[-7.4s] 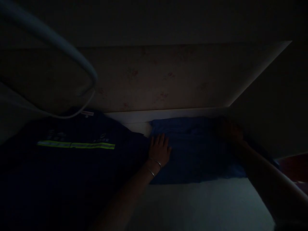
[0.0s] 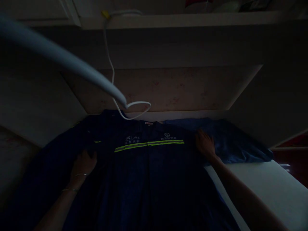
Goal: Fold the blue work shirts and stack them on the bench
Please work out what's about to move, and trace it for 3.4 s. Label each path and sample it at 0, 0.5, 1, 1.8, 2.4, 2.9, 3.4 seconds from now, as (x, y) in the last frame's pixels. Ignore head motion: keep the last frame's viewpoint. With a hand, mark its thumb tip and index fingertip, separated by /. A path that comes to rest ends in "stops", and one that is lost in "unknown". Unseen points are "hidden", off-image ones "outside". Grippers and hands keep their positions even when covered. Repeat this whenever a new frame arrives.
left hand: (96, 151)/(88, 151) (92, 153)/(90, 152) (100, 141)/(100, 140) (135, 149)/(133, 142) (135, 150)/(133, 143) (135, 150)/(133, 143) (135, 148)/(133, 142)
right hand: (196, 135)/(195, 130) (117, 141)/(117, 140) (126, 141)/(125, 140) unknown

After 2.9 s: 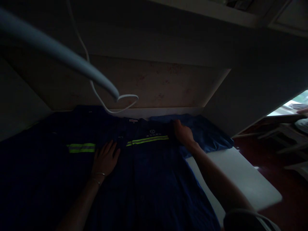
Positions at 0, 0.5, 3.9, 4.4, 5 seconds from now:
navy shirt with thin reflective stripe: (140, 178) (136, 178) (133, 140) (140, 137) (185, 134)
left hand: (118, 150)/(116, 143) (119, 148)/(116, 142) (104, 141)/(102, 144) unknown
right hand: (175, 125)/(174, 123) (154, 133)/(154, 131) (158, 124)/(157, 126) (167, 114)/(166, 111) (212, 121)/(214, 119)

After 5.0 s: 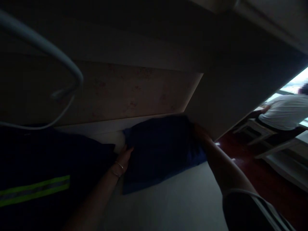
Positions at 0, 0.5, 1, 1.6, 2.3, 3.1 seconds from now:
left hand: (135, 146)/(133, 142) (140, 162)/(139, 151) (144, 189)/(150, 177) (149, 153)/(145, 144) (139, 141)/(138, 135) outside
right hand: (191, 128)/(193, 125) (186, 133)/(186, 127) (198, 151)/(193, 147) (169, 138)/(169, 133) (168, 158)/(169, 149) (110, 180)/(112, 169)

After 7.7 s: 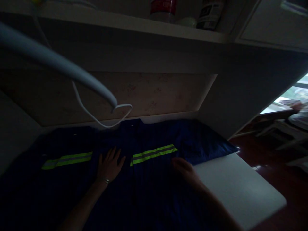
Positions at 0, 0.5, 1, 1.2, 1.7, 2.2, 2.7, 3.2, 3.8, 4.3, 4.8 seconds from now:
navy shirt with wide reflective stripe: (135, 186) (138, 191) (140, 190) (140, 187) (140, 187) (140, 187) (137, 192) stops
left hand: (124, 158)/(121, 150) (120, 161)/(116, 151) (115, 151)/(113, 145) (110, 144)/(104, 140) (127, 154)/(123, 145) (130, 157)/(124, 148) (95, 167)/(99, 163) (41, 178)/(47, 166) (68, 160)/(66, 154) (36, 216)/(37, 209) (58, 158)/(43, 155)
right hand: (174, 162)/(172, 161) (188, 132)/(189, 135) (199, 137)/(201, 137) (198, 139)/(201, 137) (176, 133)/(174, 127) (193, 133)/(194, 127) (184, 153)/(179, 146) stops

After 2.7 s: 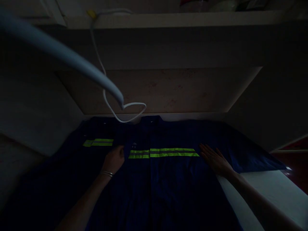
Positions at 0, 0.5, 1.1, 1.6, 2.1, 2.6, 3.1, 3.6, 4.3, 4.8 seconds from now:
navy shirt with wide reflective stripe: (152, 181) (151, 180) (151, 180) (151, 180) (151, 179) (152, 180) (151, 179) (151, 176) (159, 179) (162, 177)
left hand: (119, 150)/(122, 148) (85, 150)/(88, 142) (101, 141)/(99, 137) (82, 175)/(82, 171) (95, 137)/(87, 134) (117, 166)/(127, 151) (108, 163)/(119, 150) (133, 138)/(129, 131) (186, 143)/(184, 136) (195, 148)/(192, 144)

